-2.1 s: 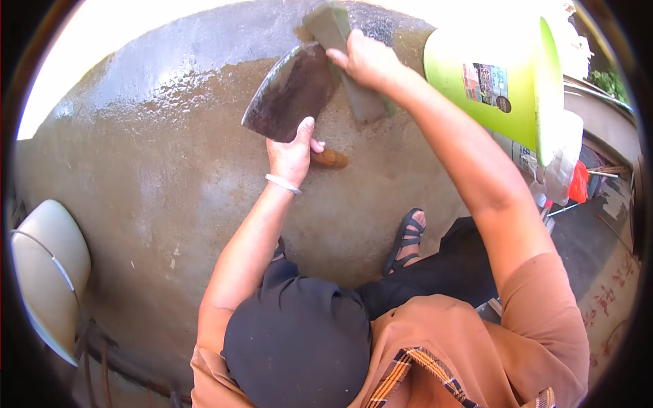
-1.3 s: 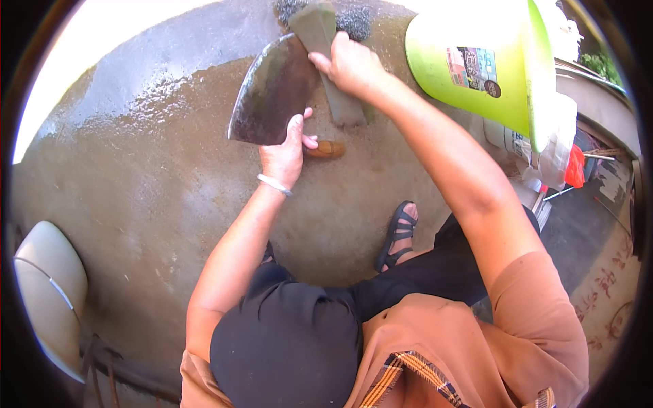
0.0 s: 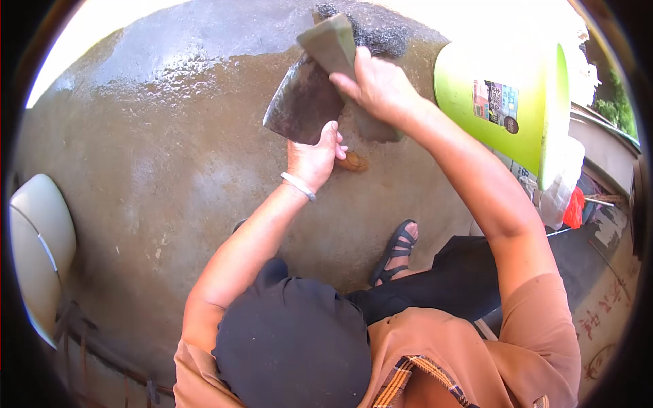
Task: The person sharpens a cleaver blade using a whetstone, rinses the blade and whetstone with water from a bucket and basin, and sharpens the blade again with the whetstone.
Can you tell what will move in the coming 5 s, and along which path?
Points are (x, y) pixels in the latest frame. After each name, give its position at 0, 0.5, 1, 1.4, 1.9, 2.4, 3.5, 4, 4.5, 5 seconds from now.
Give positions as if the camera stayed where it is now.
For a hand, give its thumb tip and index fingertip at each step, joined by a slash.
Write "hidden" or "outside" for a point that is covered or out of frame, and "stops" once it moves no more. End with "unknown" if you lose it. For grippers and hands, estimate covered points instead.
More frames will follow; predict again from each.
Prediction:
cleaver with wooden handle: (304, 102) (283, 113) (302, 97) (293, 100) (291, 102) (296, 108) (283, 111) (287, 107) (288, 103) (284, 97)
long gray-green whetstone: (349, 76) (321, 97) (403, 77) (351, 144) (347, 152) (356, 126) (344, 72) (338, 73) (335, 93) (333, 114)
left hand: (335, 122)/(337, 124) (326, 119)/(327, 122) (254, 130)/(262, 91) (263, 140)/(260, 93) (258, 144)/(256, 93) (268, 143)/(264, 94) (240, 144)/(243, 90) (264, 166)/(257, 101) (282, 163)/(266, 98) (287, 152)/(262, 89)
right hand: (332, 81)/(360, 63) (315, 108)/(342, 87) (393, 57)/(410, 64) (351, 162)/(374, 142) (347, 169)/(365, 150) (356, 137)/(377, 123) (333, 71)/(352, 57) (332, 81)/(353, 67) (324, 89)/(348, 85) (321, 103)/(344, 99)

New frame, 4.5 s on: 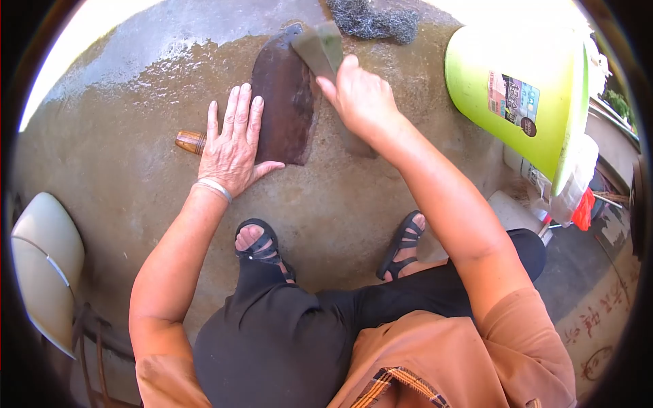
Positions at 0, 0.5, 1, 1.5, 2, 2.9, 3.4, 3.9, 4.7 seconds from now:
cleaver with wooden handle: (283, 100) (278, 95) (275, 99) (269, 95) (244, 75) (241, 68) (239, 64) (236, 59) (241, 68)
long gray-green whetstone: (335, 87) (333, 109) (335, 127) (329, 152) (323, 142) (328, 149) (327, 133) (314, 83) (249, 20)
left hand: (280, 164)/(258, 97) (285, 152)/(252, 88) (282, 148)/(249, 87) (270, 143)/(249, 88) (267, 113)/(219, 76) unknown
right hand: (322, 83)/(349, 77) (320, 98)/(346, 93) (321, 118)/(347, 115) (317, 148)/(343, 143) (311, 137)/(337, 132) (316, 149)/(342, 140) (316, 132)/(342, 123) (306, 96)/(332, 79) (239, 23)/(260, 5)

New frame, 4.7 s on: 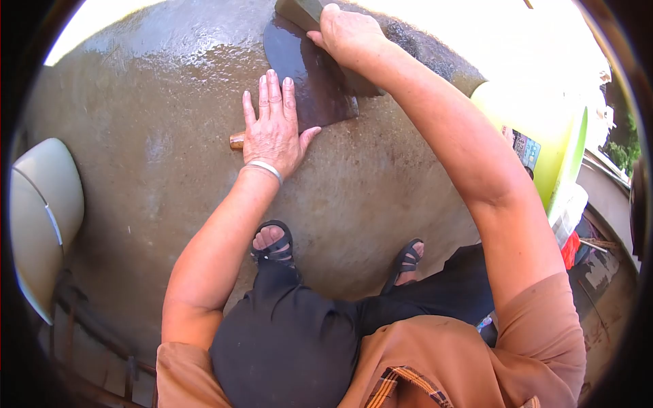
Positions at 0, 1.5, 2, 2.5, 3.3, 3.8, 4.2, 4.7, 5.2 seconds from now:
cleaver with wooden handle: (309, 80) (295, 68) (296, 72) (295, 75) (290, 73) (280, 64) (284, 62) (275, 58) (269, 45)
long gray-green whetstone: (324, 39) (321, 110) (326, 123) (329, 128) (343, 120) (323, 93) (324, 113) (304, 96) (275, 81)
left hand: (316, 126)/(287, 79) (260, 118)/(258, 116) (261, 118)/(255, 115) (261, 117)/(256, 117) (262, 118)/(256, 118) (261, 117)/(255, 116) (259, 117)/(253, 115) (263, 121)/(258, 117) (264, 122)/(258, 118)
right hand: (316, 39)/(337, 29) (309, 122)/(328, 99) (314, 136)/(332, 112) (316, 131)/(335, 109) (329, 130)/(355, 112) (311, 105)/(336, 83) (318, 124)/(331, 98) (300, 111)/(315, 86) (272, 94)/(289, 67)

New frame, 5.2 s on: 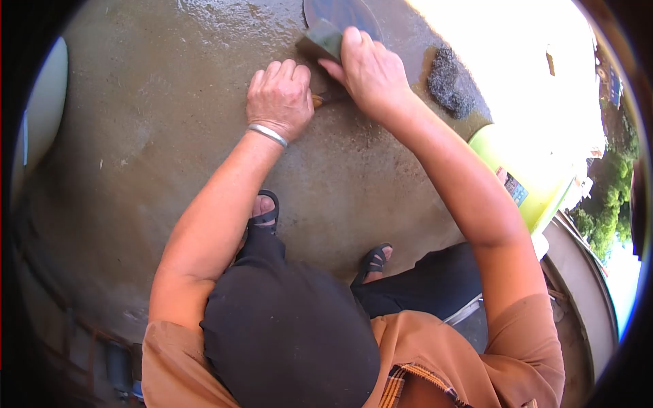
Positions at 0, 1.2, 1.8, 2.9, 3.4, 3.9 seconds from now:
cleaver with wooden handle: (345, 18) (338, 32) (344, 34) (344, 18) (347, 28) (352, 45)
long gray-green whetstone: (335, 53) (353, 68) (357, 94) (339, 61) (355, 72) (362, 131)
right hand: (326, 64)/(354, 47) (340, 77)/(367, 62) (346, 105)/(370, 87) (328, 71)/(348, 47) (345, 81)/(369, 61) (346, 128)/(374, 118)

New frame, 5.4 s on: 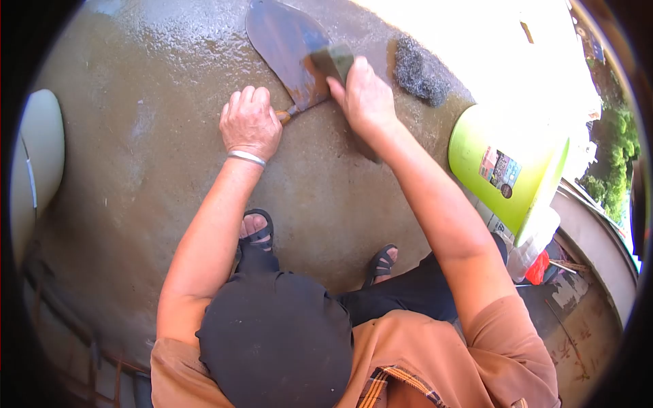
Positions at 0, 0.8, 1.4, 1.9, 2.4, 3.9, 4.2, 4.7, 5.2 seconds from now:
cleaver with wooden handle: (293, 54) (301, 58) (309, 65) (308, 68) (304, 81) (399, 86) (467, 122) (451, 120) (436, 115)
long gray-green whetstone: (347, 94) (322, 35) (303, 17) (322, 39) (326, 74) (420, 213) stops
lime-green plastic basin: (509, 166) (509, 166) (509, 166) (509, 166) (509, 166) (509, 166) (533, 197) (528, 227) (513, 211)
left hand: (266, 104)/(262, 102) (270, 107)/(268, 106) (272, 107)/(270, 105) (270, 107)/(268, 104) (268, 102)/(266, 99) (372, 153)/(360, 150) (433, 171)/(421, 153) (423, 169)/(417, 154) (410, 165)/(403, 150)
right hand: (330, 84)/(356, 73) (296, 21)/(322, 5) (280, 10)/outside (279, 15)/outside (294, 51)/(311, 28) (546, 221)/(553, 227) (528, 218)/(525, 212) (557, 236)/(566, 225) (557, 229)/(566, 217)

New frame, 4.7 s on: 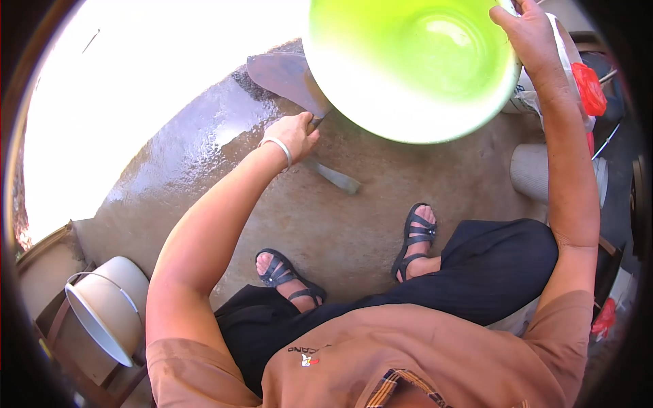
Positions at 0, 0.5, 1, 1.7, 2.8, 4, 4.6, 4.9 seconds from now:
cleaver with wooden handle: (289, 82) (281, 92) (334, 114) (339, 112) (320, 169) (321, 157) (323, 144) (327, 156)
lime-green plastic basin: (410, 56) (389, 67) (463, 50) (481, 74) stops
left hand: (315, 132)/(304, 128) (308, 140)/(298, 135) (320, 169)/(311, 163) (318, 168)/(310, 161) (290, 205)/(287, 194) (294, 208)/(276, 204) (292, 198)/(280, 196) (291, 198)/(280, 194)
right hand: (498, 12)/outside (447, 4)/outside (544, 43)/(542, 36) (452, 91)/(434, 56) (293, 147)/(293, 114) (297, 165)/(299, 133) (303, 194)/(299, 158) (321, 121)/(329, 91)

